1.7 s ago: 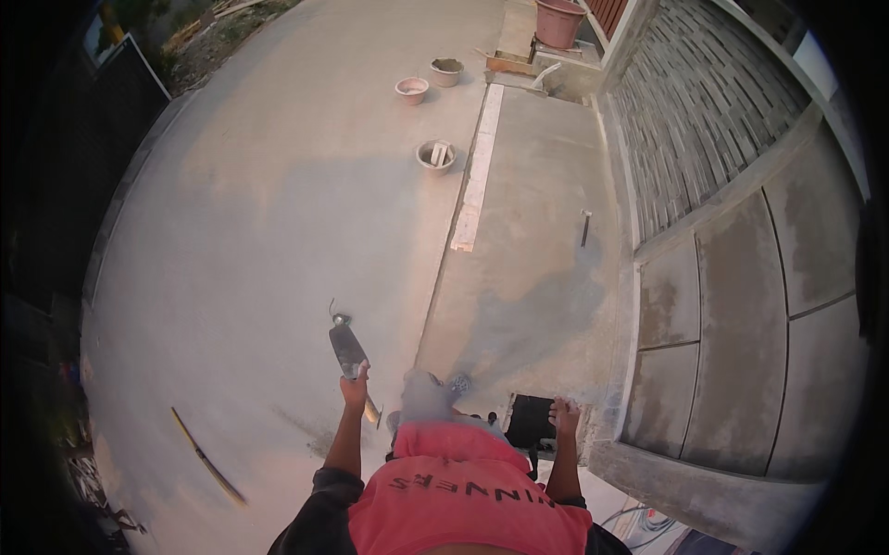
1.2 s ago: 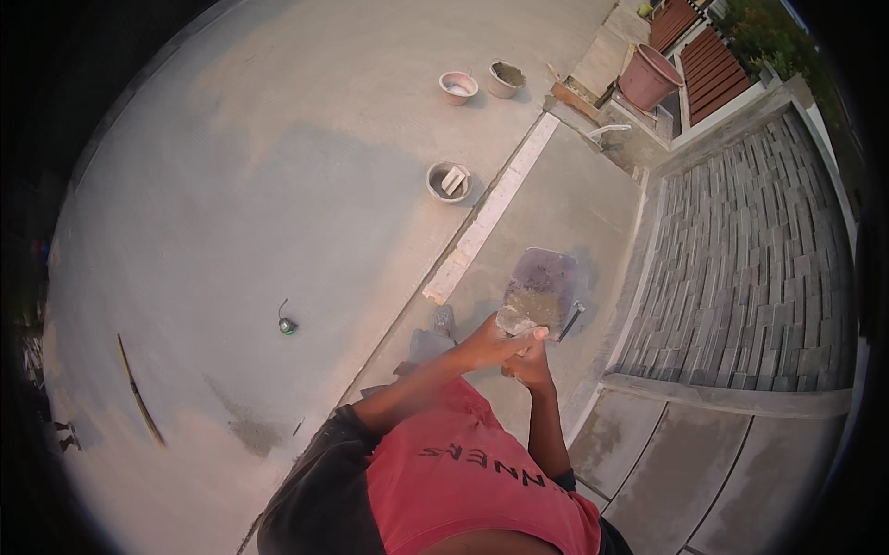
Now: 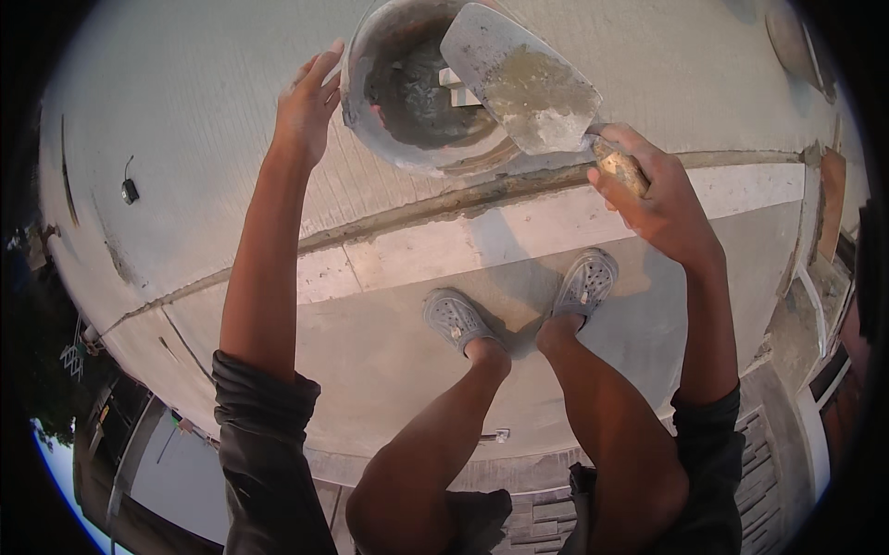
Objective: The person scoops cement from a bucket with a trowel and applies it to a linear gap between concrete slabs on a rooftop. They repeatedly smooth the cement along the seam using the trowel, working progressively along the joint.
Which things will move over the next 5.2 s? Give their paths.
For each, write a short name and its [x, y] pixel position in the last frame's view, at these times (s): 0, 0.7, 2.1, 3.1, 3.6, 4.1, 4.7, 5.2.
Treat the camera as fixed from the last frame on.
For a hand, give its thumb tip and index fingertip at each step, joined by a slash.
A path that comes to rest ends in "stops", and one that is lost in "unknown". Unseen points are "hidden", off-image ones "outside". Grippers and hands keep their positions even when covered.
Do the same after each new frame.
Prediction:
steel trowel with wooden handle: [539, 97] [479, 185] [486, 169] [585, 177] [594, 183] [590, 192] [551, 195] [543, 205]
cement-crusted pink bucket with float: [428, 86] [403, 161] [434, 180] [375, 136] stops
left hand: [335, 50]/[327, 59] [380, 212]/[361, 152] [351, 178]/[369, 145] [251, 171]/[280, 151] [374, 279]/[348, 276] [378, 265]/[350, 272] unknown
right hand: [594, 180]/[595, 148] [557, 201]/[549, 166] [522, 188]/[519, 204] [616, 171]/[622, 171] [620, 173]/[625, 160] [626, 187]/[627, 163] [585, 187]/[588, 163] [579, 197]/[582, 170]

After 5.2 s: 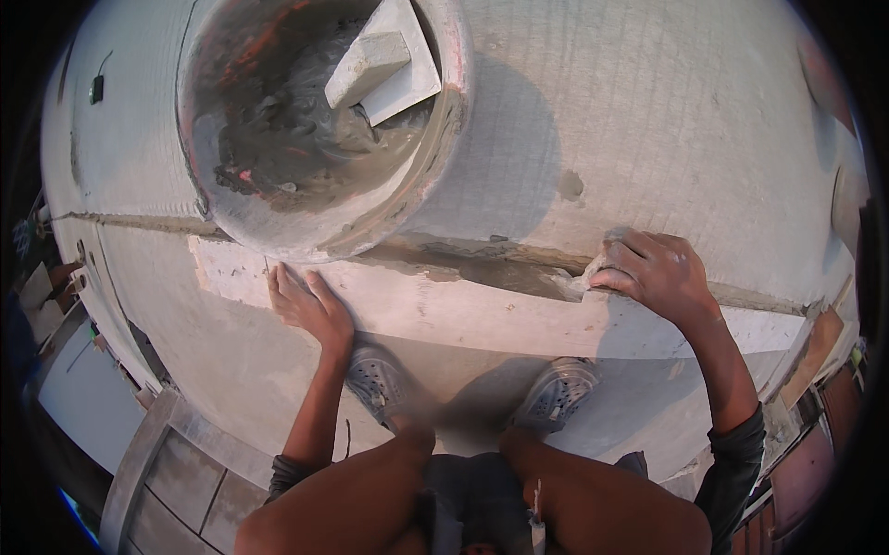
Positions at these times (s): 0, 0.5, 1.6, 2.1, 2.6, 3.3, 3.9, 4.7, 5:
steel trowel with wooden handle: [542, 280] [538, 283] [694, 290] [521, 267] [478, 289] [464, 263] [510, 277] [448, 267] [463, 273]
right hand: [595, 289]/[612, 254] [592, 283]/[606, 247] [717, 284]/[727, 265] [569, 265]/[591, 255] [534, 287]/[561, 265] [514, 257]/[535, 237] [562, 274]/[586, 254] [503, 257]/[527, 237] [520, 263]/[544, 247]

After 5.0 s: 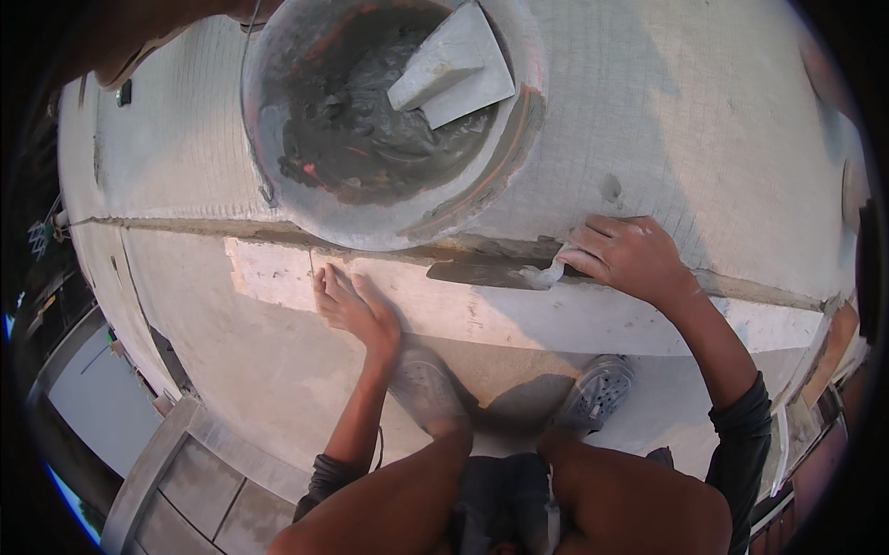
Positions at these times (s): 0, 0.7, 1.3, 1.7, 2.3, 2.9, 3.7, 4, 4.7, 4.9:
steel trowel with wooden handle: [511, 273] [577, 263] [707, 282] [643, 269] [684, 283] [650, 276] [706, 317] [759, 428] [681, 337] [653, 370]
cement-crusted pink bucket with float: [394, 108] [394, 108] [394, 108] [394, 108] [394, 108] [394, 108] [394, 108] [390, 102] [679, 342] [722, 395]
left hand: [357, 277]/[326, 267] [348, 269]/[320, 261] [340, 267]/[311, 258] unknown
right hand: [566, 262]/[585, 247] [625, 251]/[636, 240] [738, 273]/[745, 269] [683, 255]/[690, 248] [717, 272]/[729, 267] [690, 266]/[704, 266] [711, 375]/[691, 382] [735, 480]/[718, 464] [703, 411]/[681, 398] [673, 402]/[664, 398]

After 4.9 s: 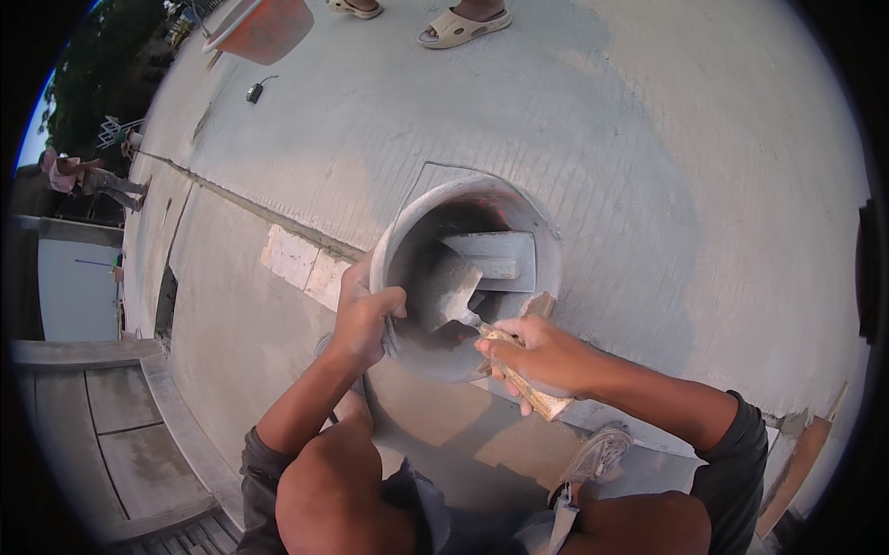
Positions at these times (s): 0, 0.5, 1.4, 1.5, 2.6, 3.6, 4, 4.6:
steel trowel with wooden handle: [467, 314] [523, 338] [507, 393] [508, 394] [649, 363] [649, 374] [628, 362] [599, 361]
cement-crusted pink bucket with float: [465, 275] [540, 340] [498, 374] [494, 376] [384, 367] [388, 365] [398, 362] [404, 361]
left hand: [399, 301]/[412, 248] [439, 357]/[449, 286] [458, 387]/[458, 332] [452, 387]/[453, 335] [297, 379]/[323, 365] [298, 377]/[312, 369] [304, 374]/[318, 365] [315, 372]/[332, 361]
right hand: [481, 344]/[490, 364] [537, 369]/[543, 380] [542, 438]/[544, 416] [544, 439]/[544, 416] [679, 372]/[684, 372] [689, 381]/[703, 362] [674, 377]/[680, 361] [645, 409]/[640, 404]

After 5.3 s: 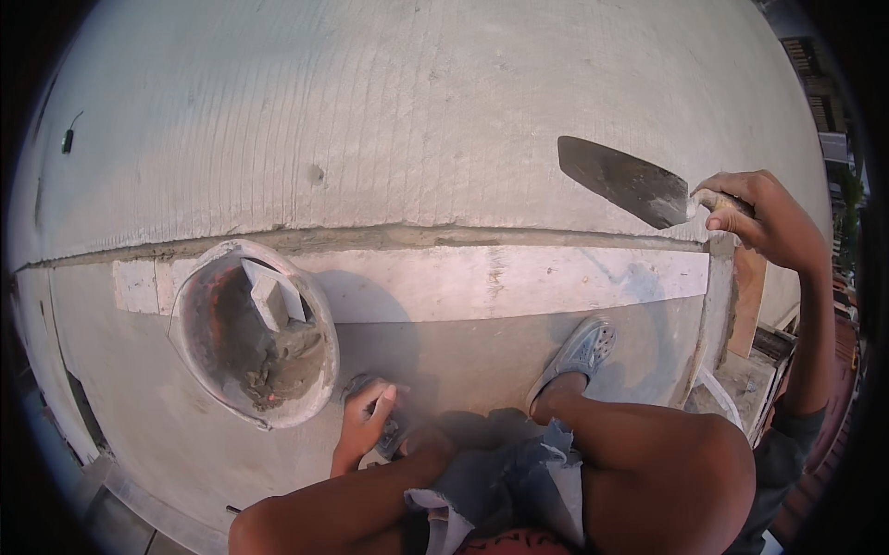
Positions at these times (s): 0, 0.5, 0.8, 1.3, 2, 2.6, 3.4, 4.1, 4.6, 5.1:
steel trowel with wooden handle: [639, 187] [523, 236] [469, 244] [481, 243] [475, 243] [463, 242] [481, 241] [450, 244] [524, 242] [448, 247]
left hand: [380, 397]/[389, 391] [432, 386]/[411, 354] [407, 268]/[359, 268] [409, 268]/[363, 269] [414, 269]/[368, 270] stops
right hand: [704, 231]/[705, 196] [572, 223]/[570, 216] [517, 225]/[524, 222] [515, 223]/[524, 229] [507, 219]/[515, 230] [498, 215]/[508, 218] [522, 217]/[532, 222] [486, 219]/[498, 223] [557, 216]/[565, 218] [483, 221]/[496, 225]

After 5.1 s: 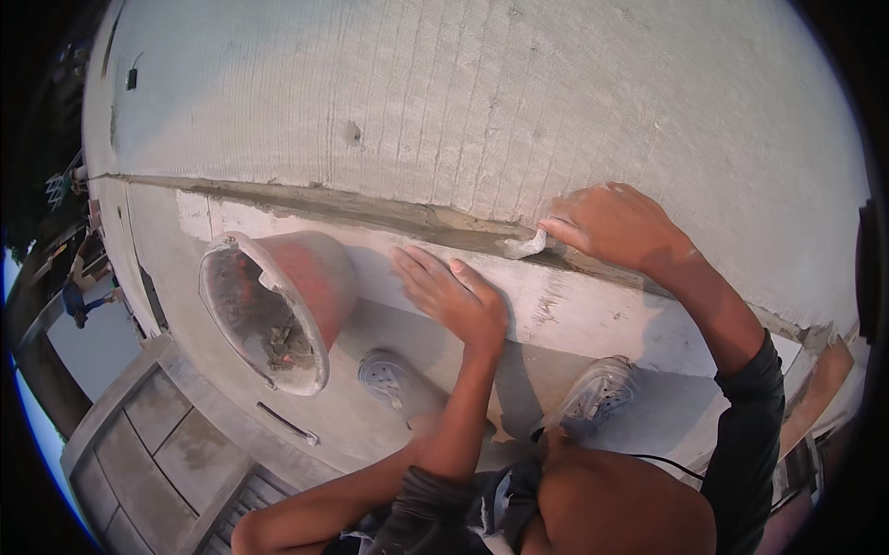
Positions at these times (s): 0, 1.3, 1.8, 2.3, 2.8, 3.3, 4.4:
steel trowel with wooden handle: [500, 246] [625, 271] [633, 276] [566, 253] [568, 265] [537, 252] [471, 237]
right hand: [550, 228]/[570, 230] [667, 246]/[677, 243] [678, 266]/[686, 261] [616, 241]/[633, 251] [605, 246]/[624, 261] [580, 233]/[597, 242] [518, 217]/[533, 226]

